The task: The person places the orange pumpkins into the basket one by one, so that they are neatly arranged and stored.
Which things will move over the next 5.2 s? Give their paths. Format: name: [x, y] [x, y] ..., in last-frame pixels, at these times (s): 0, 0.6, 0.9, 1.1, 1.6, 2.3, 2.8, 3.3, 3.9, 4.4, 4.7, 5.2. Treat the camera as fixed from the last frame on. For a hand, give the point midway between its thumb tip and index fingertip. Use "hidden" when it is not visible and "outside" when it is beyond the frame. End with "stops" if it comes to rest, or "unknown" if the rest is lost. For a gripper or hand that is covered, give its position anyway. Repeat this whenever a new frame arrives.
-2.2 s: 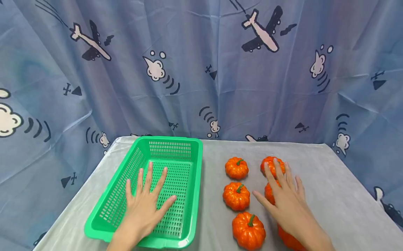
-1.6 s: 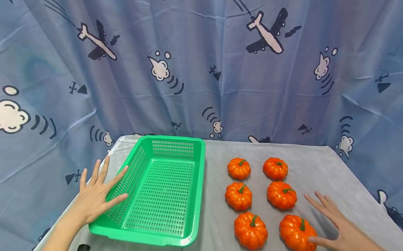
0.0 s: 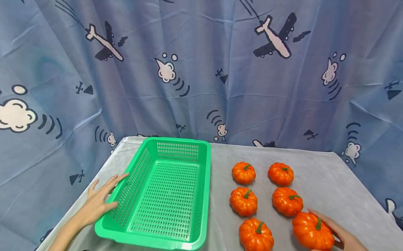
small orange pumpkin: [313, 232] [316, 214] [319, 209] [324, 203] [308, 190] [275, 162] [251, 149] [224, 140] [181, 128] [146, 138] [149, 141] [149, 156]
right hand: [315, 222] [316, 209] [317, 203] [321, 197] [306, 185] [274, 159] [250, 148] [225, 138] [183, 128] [151, 135] [153, 140] [153, 156]

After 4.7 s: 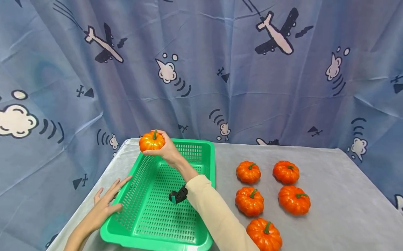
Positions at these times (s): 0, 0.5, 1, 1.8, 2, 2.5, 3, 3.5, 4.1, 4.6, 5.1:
small orange pumpkin: [152, 143] [153, 158] [159, 163] [160, 165] [160, 165] stops
right hand: [155, 141] [156, 158] [162, 163] [165, 166] [165, 165] [166, 160] [168, 143] [228, 163] [323, 186] [339, 200] [324, 200]

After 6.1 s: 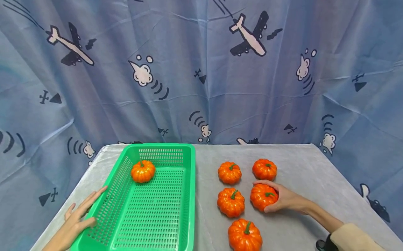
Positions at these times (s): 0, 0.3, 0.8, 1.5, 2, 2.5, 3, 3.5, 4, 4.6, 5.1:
small orange pumpkin: [264, 197] [266, 192] [269, 167] [243, 149] [213, 143] [187, 141] [162, 138] [134, 140] [123, 161] [122, 188] [127, 197]
right hand: [266, 194] [268, 188] [269, 162] [242, 145] [213, 139] [188, 138] [162, 135] [137, 136] [125, 159] [126, 189] [130, 197]

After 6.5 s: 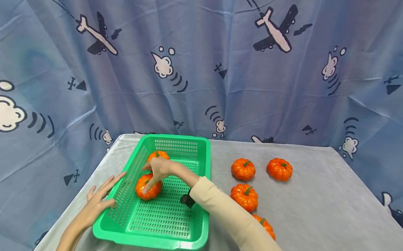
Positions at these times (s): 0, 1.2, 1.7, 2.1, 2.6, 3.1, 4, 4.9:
small orange pumpkin: [280, 169] [280, 169] [280, 169] [280, 169] [280, 169] [265, 162] [276, 137] [230, 138]
right hand: [150, 179] [281, 148] [315, 164] [308, 168] [294, 161] [269, 160] [277, 136] [231, 136]

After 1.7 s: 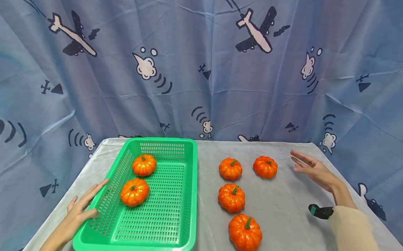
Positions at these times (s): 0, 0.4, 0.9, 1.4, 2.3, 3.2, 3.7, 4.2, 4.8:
small orange pumpkin: [265, 167] [265, 167] [265, 167] [251, 160] [260, 136] [215, 139] [189, 142] [158, 168] [142, 203]
right hand: [298, 160] [292, 165] [279, 158] [255, 158] [261, 135] [217, 136] [191, 140] [161, 166] [145, 203]

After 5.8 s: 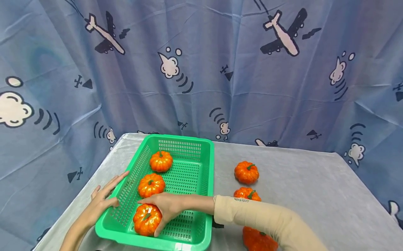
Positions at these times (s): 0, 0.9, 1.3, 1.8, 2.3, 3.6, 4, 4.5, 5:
small orange pumpkin: [246, 173] [246, 173] [246, 173] [246, 173] [246, 173] [240, 171] [231, 169] [241, 149] [234, 140]
right hand: [154, 217] [161, 208] [191, 184] [251, 148] [285, 153] [244, 164] [234, 169] [241, 150] [235, 140]

